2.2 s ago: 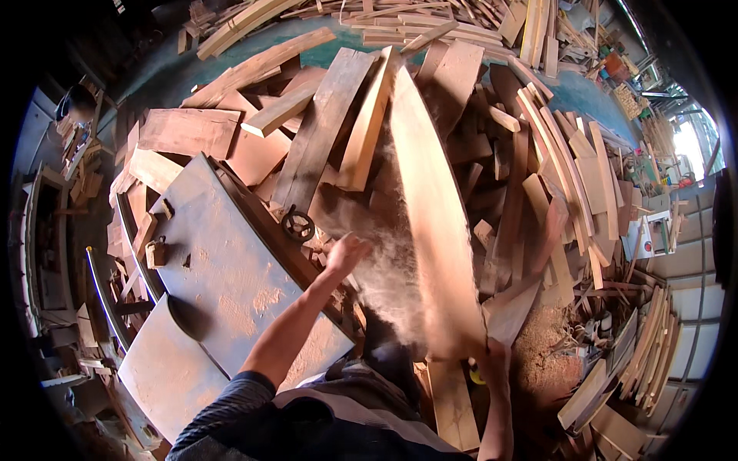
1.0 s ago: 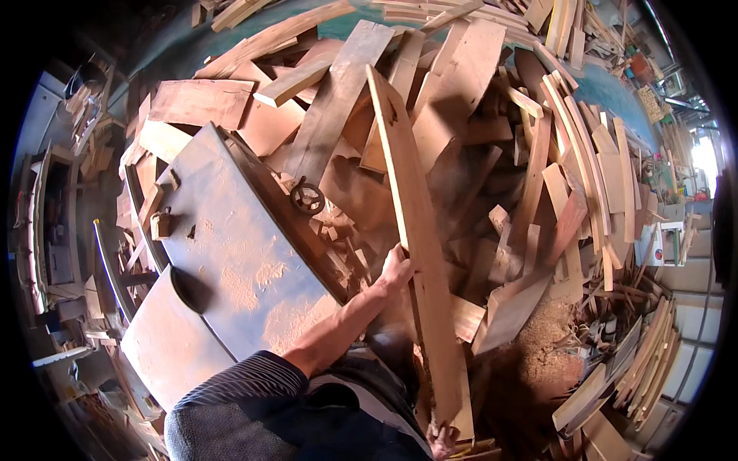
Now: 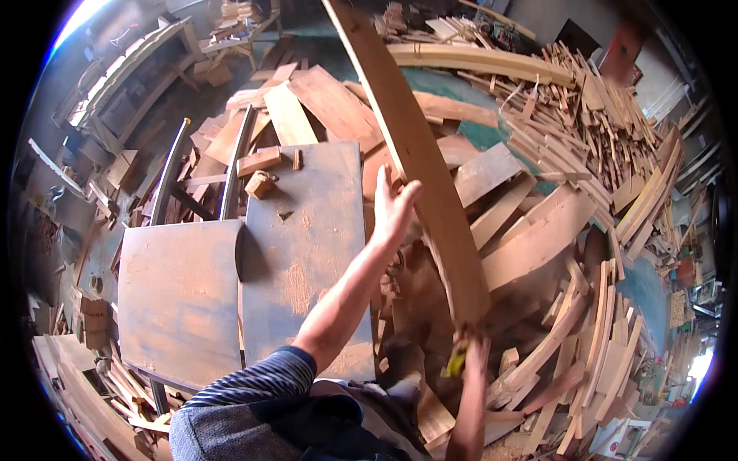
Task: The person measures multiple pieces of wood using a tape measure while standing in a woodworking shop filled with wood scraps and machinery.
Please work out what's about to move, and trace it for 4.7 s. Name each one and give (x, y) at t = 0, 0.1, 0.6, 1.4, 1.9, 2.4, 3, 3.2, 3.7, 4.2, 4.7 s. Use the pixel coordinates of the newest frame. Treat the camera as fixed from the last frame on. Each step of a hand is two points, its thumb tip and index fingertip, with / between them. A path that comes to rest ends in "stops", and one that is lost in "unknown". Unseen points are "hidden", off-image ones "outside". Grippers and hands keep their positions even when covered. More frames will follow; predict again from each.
long narrow wooden plank: (417, 156) (417, 128) (355, 76) stops
wide rough-edged board with a knot: (537, 240) (537, 240) (537, 240) (537, 240) (537, 240) (537, 240) (537, 240) (536, 248) (543, 246) (540, 288) (543, 350)
yellow tape measure: (455, 363) (473, 317) (443, 405) hidden hidden (403, 421) (457, 335) (466, 317) (475, 321) (434, 413) (422, 434)
left hand: (418, 185)/(393, 162) (437, 226)/(408, 193) (411, 329)/(417, 314) (388, 321)/(389, 320) (388, 320)/(390, 317) (386, 315)/(386, 313) (384, 317)/(384, 316) (382, 318)/(383, 316) (383, 316)/(384, 315) (413, 341)/(404, 334) (403, 362)/(419, 366)
right hand: (472, 323)/(463, 331) (483, 275)/(482, 270) (452, 380)/(450, 380) (406, 425)/(407, 421) (385, 429)/(379, 427) (414, 407)/(409, 410) (466, 317)/(463, 320) (476, 299)/(475, 302) (480, 302)/(476, 305) (433, 393)/(429, 393) (430, 407)/(424, 409)

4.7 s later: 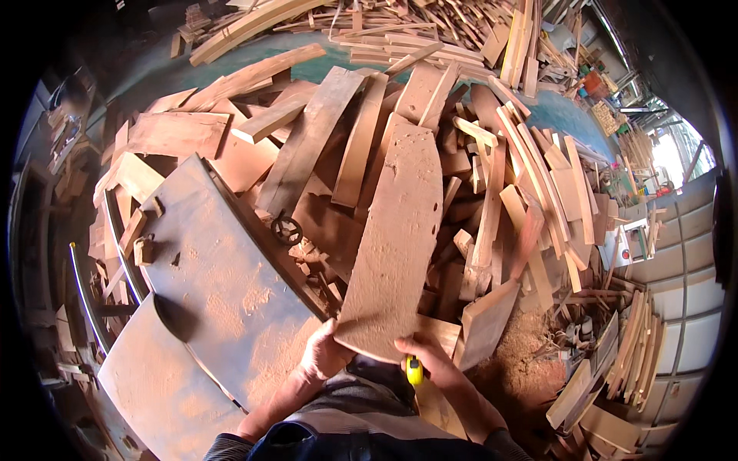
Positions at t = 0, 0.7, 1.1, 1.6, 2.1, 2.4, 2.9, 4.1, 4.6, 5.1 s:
wide rough-edged board with a knot: (398, 236) (361, 224) (352, 236) (303, 333) (240, 430) (245, 410) (223, 402) (274, 344) (279, 400) (248, 438)
yellow tape measure: (414, 370) (423, 257) (429, 221) (427, 263) (347, 375) (328, 382) (287, 360) hidden hidden (398, 391)
left hand: (333, 322)/(359, 312) (301, 322)/(311, 315) (309, 320)/(308, 310) (258, 413)/(263, 405) (201, 458)/(205, 452) (207, 446)/(208, 436) (222, 430)/(190, 422) (271, 350)/(248, 322) (252, 417)/(240, 395) (228, 440)/(219, 416)
right hand: (398, 342)/(397, 346) (422, 220)/(412, 231) (423, 189)/(416, 195) (410, 232)/(402, 237) (318, 352)/(327, 351) (296, 355)/(313, 355) (246, 336)/(265, 334) (412, 421)/(416, 422) (416, 429)/(416, 428) (388, 373)/(386, 364)

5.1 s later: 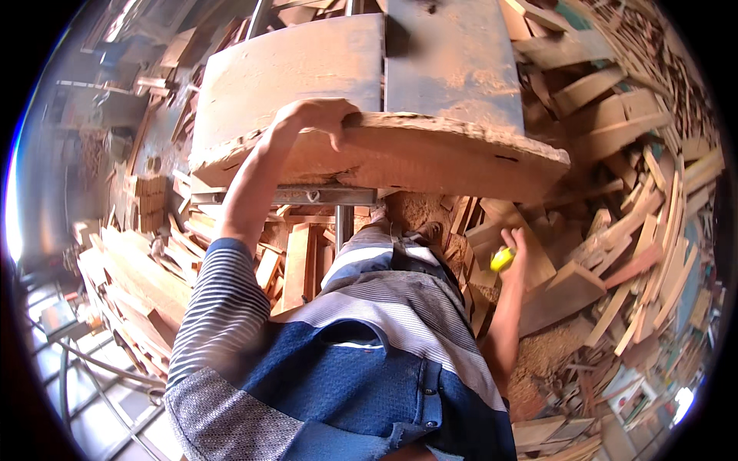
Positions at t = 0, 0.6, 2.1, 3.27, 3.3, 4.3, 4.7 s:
wide rough-edged board with a knot: (381, 152) (372, 175) (367, 171) stops
yellow tape measure: (502, 259) (488, 225) (443, 232) (309, 213) (309, 213) (302, 209) (302, 211)
left hand: (336, 149)/(352, 125) (358, 158)/(355, 135) (452, 233)/(459, 232) (326, 197)/(316, 200) (328, 195)/(318, 198) (334, 197)/(324, 201) (335, 199)/(323, 204)
right hand: (520, 230)/(511, 229) (502, 190)/(492, 200) (472, 223)/(474, 219) (537, 196)/(537, 194) (537, 196)/(537, 194) (386, 187)/(393, 190) (383, 183)/(391, 187)

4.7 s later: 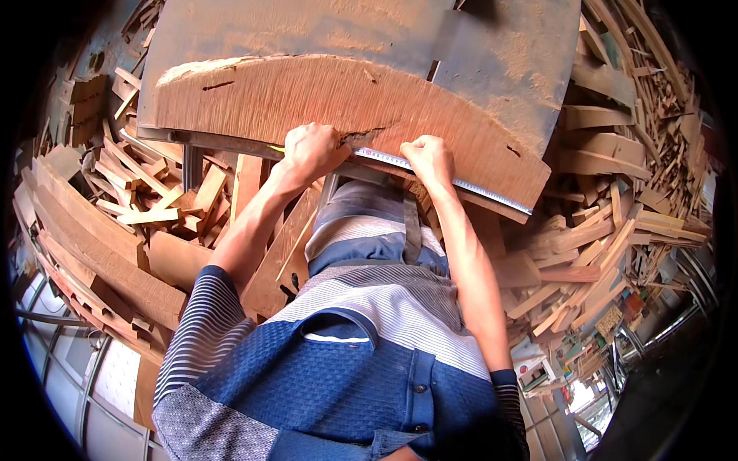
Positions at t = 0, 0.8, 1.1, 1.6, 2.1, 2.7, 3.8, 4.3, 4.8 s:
wide rough-edged board with a knot: (357, 109) (357, 109) (357, 109) (357, 109) (362, 98) (380, 53) (376, 53) (378, 59) (382, 59)
yellow tape measure: (297, 152) (338, 212) (364, 215) (429, 224) (491, 243) (529, 228) (509, 187) (528, 178) (527, 183)
metal sliding saw table: (297, 29) (297, 29) (297, 29) (297, 29) outside outside outside outside outside
left hand: (347, 149)/(328, 149) (369, 201)/(355, 197) (398, 211)/(384, 200) (364, 172)/(360, 138) (326, 145)/(322, 104) (346, 85)/(343, 43) (348, 87)/(341, 46) (293, 64)/(283, 24) (203, 33)/(176, 44)
right hand: (407, 146)/(412, 151) (453, 197)/(459, 193) (450, 235)/(460, 228) (440, 242)/(441, 229) (479, 250)/(476, 234) (529, 248)/(523, 232) (527, 165)/(519, 170) (545, 161)/(532, 165) (542, 162)/(535, 164)

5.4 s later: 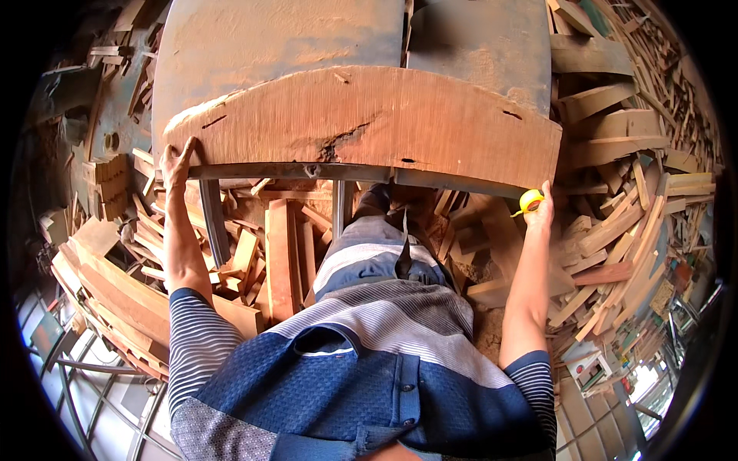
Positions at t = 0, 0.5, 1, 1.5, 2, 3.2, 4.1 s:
yellow tape measure: (532, 202) (530, 201) (431, 234) (395, 236) hidden hidden (338, 165)
left hand: (195, 139)/(181, 154) (193, 144)/(175, 145) (427, 191)/(436, 202) (411, 224)/(414, 214) (367, 257)/(367, 250) (436, 251)/(427, 240) (350, 169)/(352, 148)
right hand: (547, 179)/(539, 182) (548, 180)/(539, 184) (454, 205)/(444, 196) (424, 227)/(418, 223) (522, 193)/(520, 188) (463, 246)/(451, 239) (527, 166)/(521, 165)

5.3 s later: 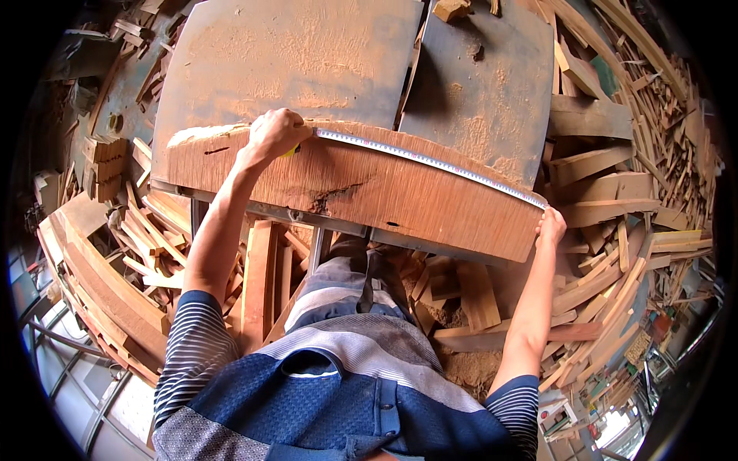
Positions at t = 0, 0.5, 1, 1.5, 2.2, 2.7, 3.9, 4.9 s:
wide rough-edged board with a knot: (357, 179) (357, 179) (357, 179) (357, 179) (361, 168) (366, 161) (365, 151) (366, 143)
yellow tape measure: (291, 148) (296, 218) (375, 295) (395, 299) (428, 303) (401, 303) (393, 322) (393, 326)
metal sliding saw table: (288, 71) (288, 71) (288, 71) (288, 71) (286, 76) (285, 62) (283, 53) (277, 52)
left hand: (307, 129)/(295, 133) (326, 198)/(320, 198) (400, 295)/(392, 283) (406, 294)/(401, 268) (301, 205)/(283, 167) (300, 196)/(287, 162) (302, 188)/(288, 155) (304, 178)/(291, 145)
right hand: (547, 205)/(544, 205) (553, 243)/(548, 241) (440, 298)/(437, 293) (405, 300)/(404, 284) (443, 283)/(436, 283) (412, 283)/(409, 282) (401, 307)/(400, 304) (399, 313)/(400, 309)

